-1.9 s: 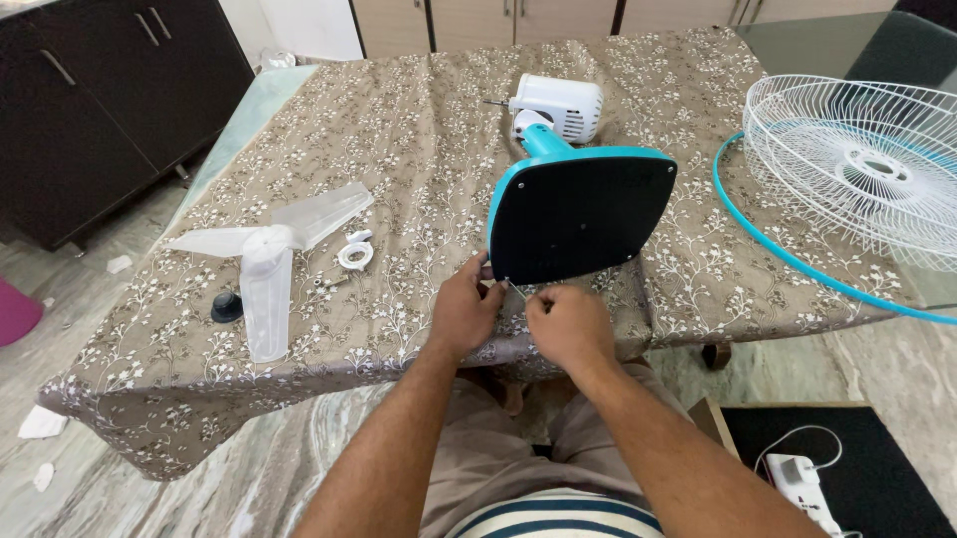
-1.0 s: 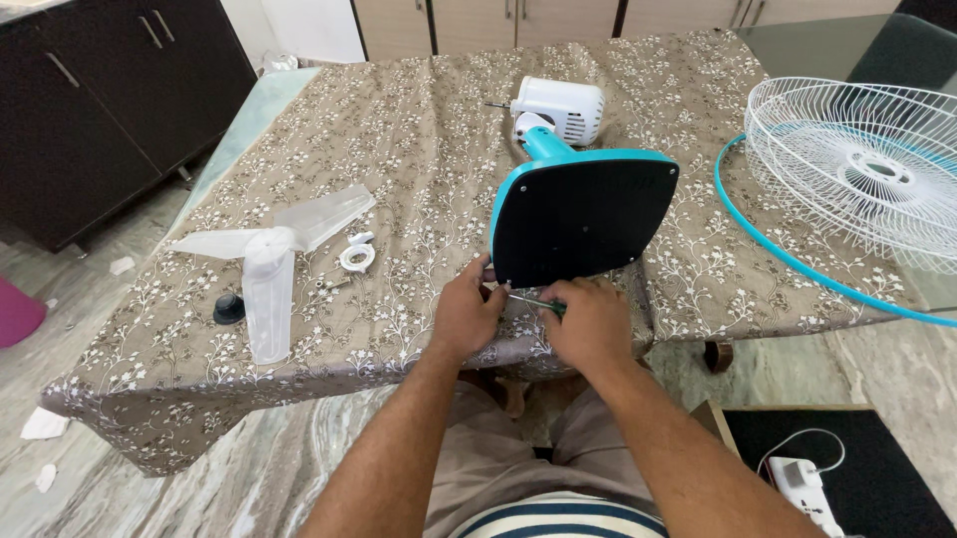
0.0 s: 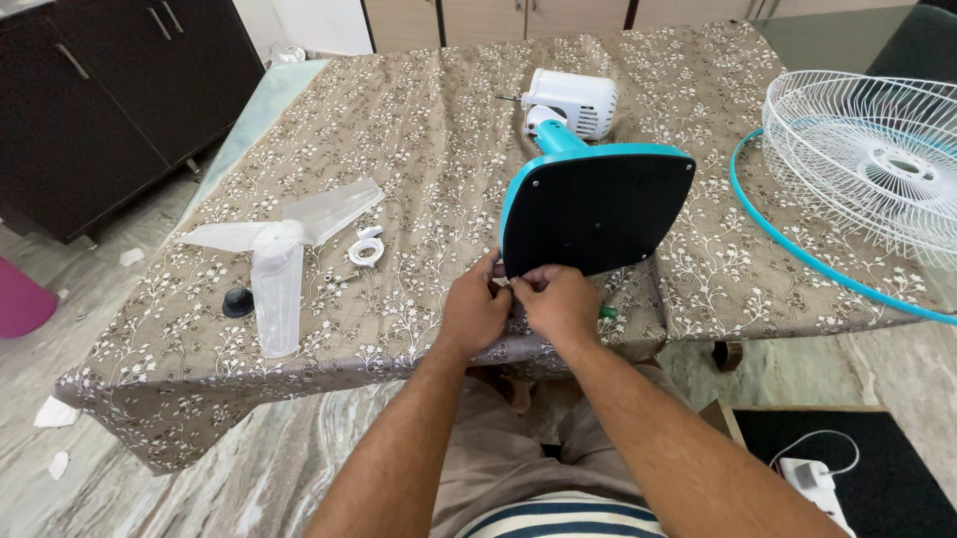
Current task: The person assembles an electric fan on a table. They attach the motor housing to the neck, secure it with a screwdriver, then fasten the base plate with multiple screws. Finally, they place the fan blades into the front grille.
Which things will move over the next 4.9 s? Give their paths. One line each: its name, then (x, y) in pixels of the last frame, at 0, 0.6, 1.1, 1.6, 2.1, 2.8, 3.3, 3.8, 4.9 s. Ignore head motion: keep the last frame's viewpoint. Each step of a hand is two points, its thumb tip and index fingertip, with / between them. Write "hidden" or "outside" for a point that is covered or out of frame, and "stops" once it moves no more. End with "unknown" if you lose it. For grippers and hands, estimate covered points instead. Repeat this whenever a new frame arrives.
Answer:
teal and white fan body with black base: (586, 181) (585, 182) (585, 182) (585, 182) (585, 182) (579, 182) (541, 183) (531, 186) (536, 170)
green-handled screwdriver: (603, 311) (603, 311) (603, 311) (603, 311) (603, 311) (571, 304) (589, 279) (600, 269) (644, 269)
left hand: (506, 290)/(499, 248) (504, 278)/(493, 278) (523, 293)/(519, 294) (389, 285)/(382, 284) (356, 289)/(335, 266) (519, 276)/(478, 238) (460, 247)/(452, 252) (506, 278)/(494, 275) (541, 247)/(527, 236)
right hand: (516, 283)/(526, 284) (521, 300)/(527, 290) (523, 300)/(532, 295) (516, 305)/(534, 304) (522, 304)/(534, 305) (565, 320)/(578, 297) (595, 293)/(602, 286) (588, 287)/(599, 279) (648, 267)/(636, 269)

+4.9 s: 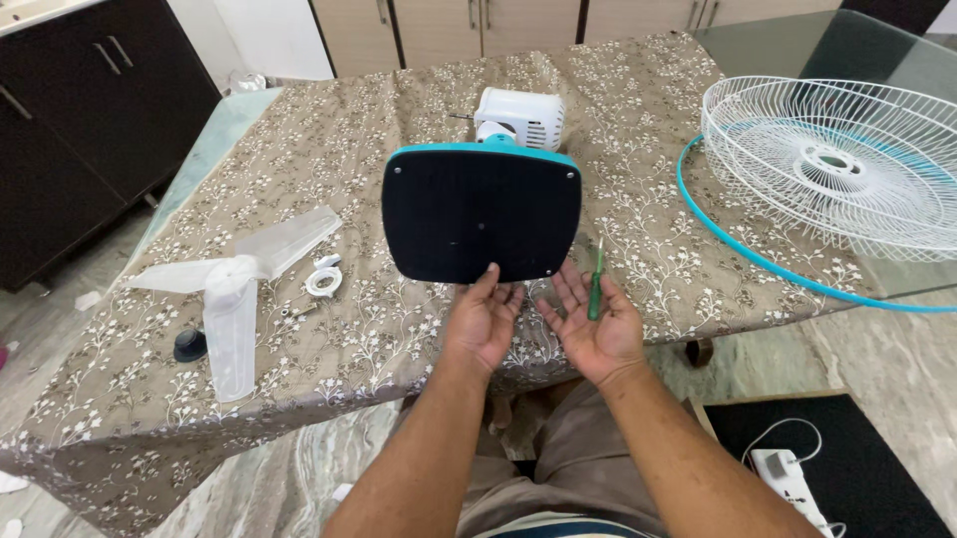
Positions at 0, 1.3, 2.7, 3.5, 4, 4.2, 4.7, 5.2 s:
green-handled screwdriver: (597, 279) (548, 317) (564, 311) (570, 304) stops
left hand: (496, 264)/(484, 252) (516, 270)/(523, 261) (514, 268)/(536, 265) stops
right hand: (603, 276)/(591, 279) (553, 301)/(539, 311) (566, 297)/(557, 307) (578, 295)/(566, 296) (566, 305)/(570, 298) (555, 298)/(579, 281) (565, 301)/(580, 284) (574, 292)/(592, 272)

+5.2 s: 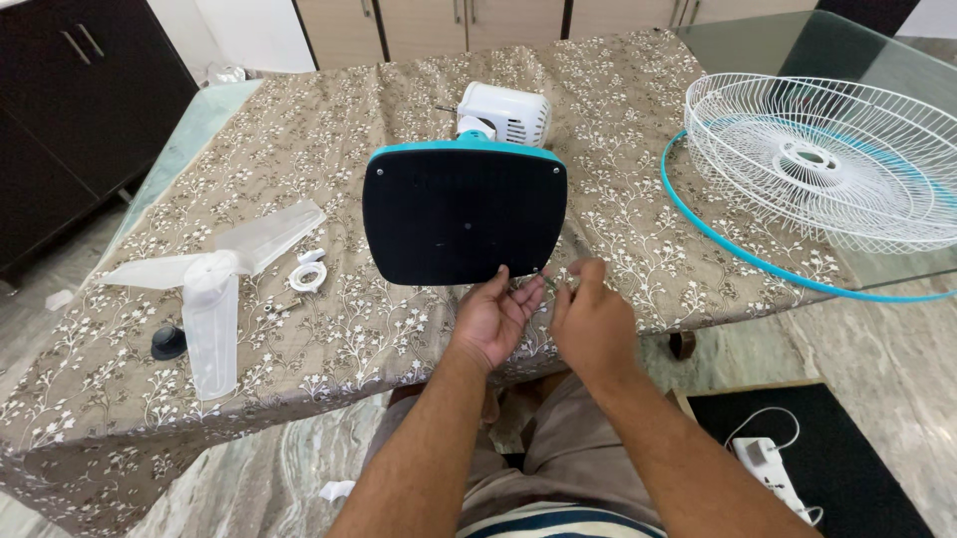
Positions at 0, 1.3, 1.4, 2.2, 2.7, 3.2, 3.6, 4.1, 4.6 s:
green-handled screwdriver: (561, 293) (562, 294) (563, 294) (563, 297) (561, 293) (595, 283) (583, 291) (589, 291) hidden
left hand: (506, 262)/(522, 259) (504, 264)/(518, 259) (503, 263)/(517, 259) (504, 264)/(517, 258) (504, 265)/(518, 255) (498, 260)/(521, 258) (503, 267)/(519, 270) (493, 279)/(508, 293) (389, 281)/(338, 264)
right hand: (561, 285)/(578, 265) (556, 297)/(570, 278) (555, 295)/(567, 280) (556, 299)/(561, 293) (555, 292)/(567, 273) (588, 284)/(588, 272) (573, 293)/(579, 285) (577, 296)/(585, 289) (538, 308)/(547, 302)

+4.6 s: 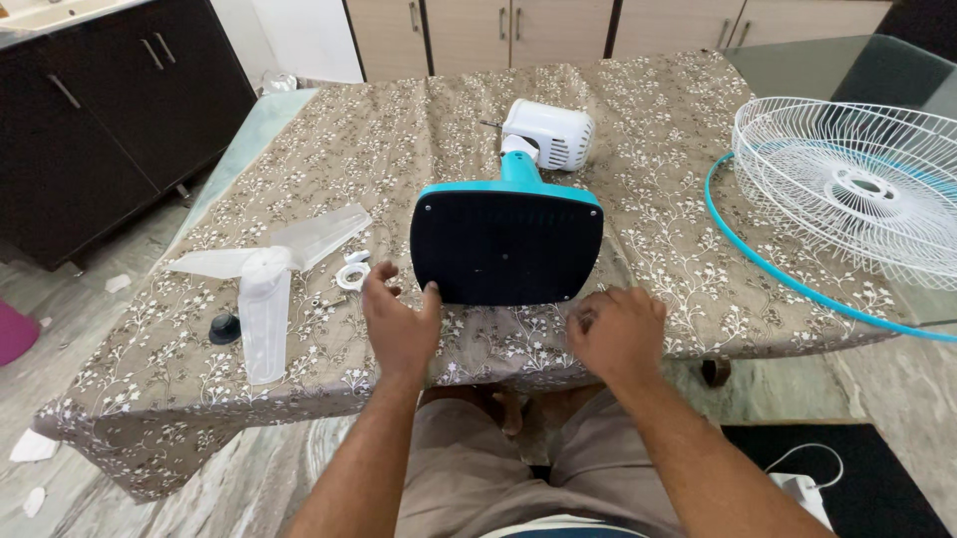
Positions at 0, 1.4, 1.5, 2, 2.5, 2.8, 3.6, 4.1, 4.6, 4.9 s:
green-handled screwdriver: hidden hidden hidden hidden hidden hidden (622, 320) (622, 320) (608, 303) (610, 295)
left hand: (434, 284)/(388, 264) (445, 302)/(423, 277) (445, 302)/(423, 279) (445, 302)/(424, 280) (446, 302)/(423, 284) (446, 302)/(423, 283) (468, 298)/(456, 291) (479, 325)/(489, 328) (343, 314)/(344, 301) (349, 314)/(343, 303)
right hand: (576, 319)/(585, 315) (564, 302)/(573, 300) (565, 306)/(572, 306) (565, 298)/(577, 300) (564, 294)/(580, 302) (565, 301)/(574, 303) (532, 314)/(541, 311) (495, 347)/(510, 334) (590, 303)/(614, 298) (599, 307)/(617, 288)

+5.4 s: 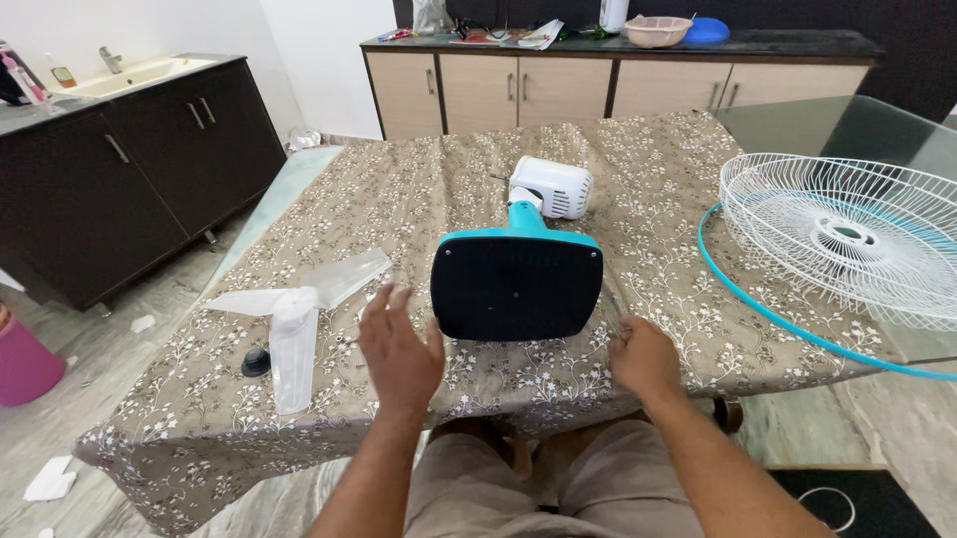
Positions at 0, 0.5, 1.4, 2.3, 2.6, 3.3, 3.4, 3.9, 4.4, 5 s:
green-handled screwdriver: (622, 327) (612, 307) (608, 298) (609, 285) (609, 281) (604, 272) (605, 272) (571, 308) (454, 305) (436, 300)
left hand: (432, 321)/(404, 289) (550, 304)/(540, 224) (551, 313)/(540, 231) (542, 304)/(539, 231) (539, 304)/(538, 231) (531, 298)/(538, 231) (532, 297)/(540, 231) (547, 314)/(536, 292) (464, 325)/(457, 313) (447, 317)/(440, 308)
right hand: (613, 340)/(621, 318) (620, 293)/(613, 276) (611, 289)/(596, 275) (604, 292)/(607, 272) (602, 285)/(616, 277) (605, 279)/(613, 286) (609, 281)/(614, 283) (562, 298)/(572, 301) (485, 299)/(509, 275) (480, 313)/(470, 228)

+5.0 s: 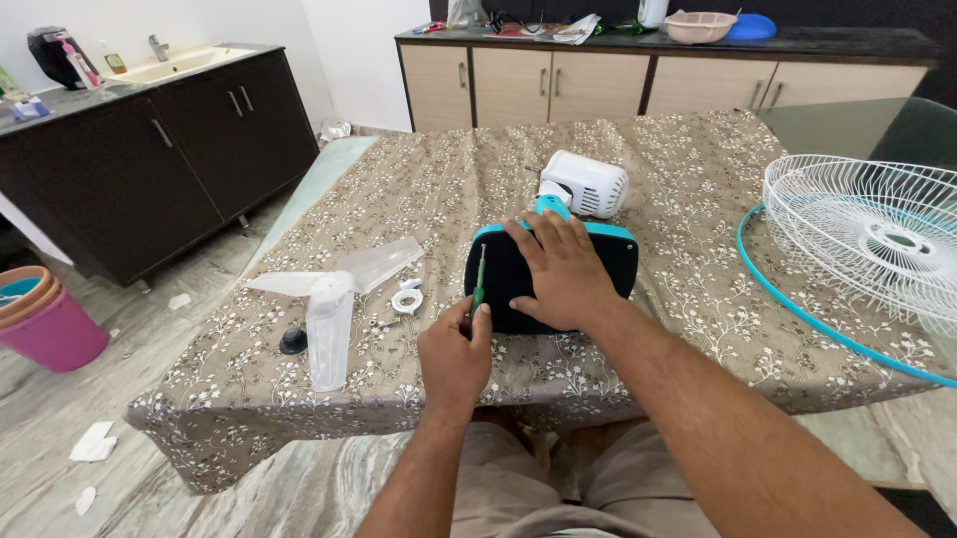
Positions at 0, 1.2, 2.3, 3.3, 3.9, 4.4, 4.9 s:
left hand: (485, 306)/(477, 297) (470, 284)/(476, 310) (480, 276)/(477, 308) (473, 270)/(492, 286) (469, 270)/(485, 285) (468, 270)/(484, 280) (484, 271)/(492, 285)

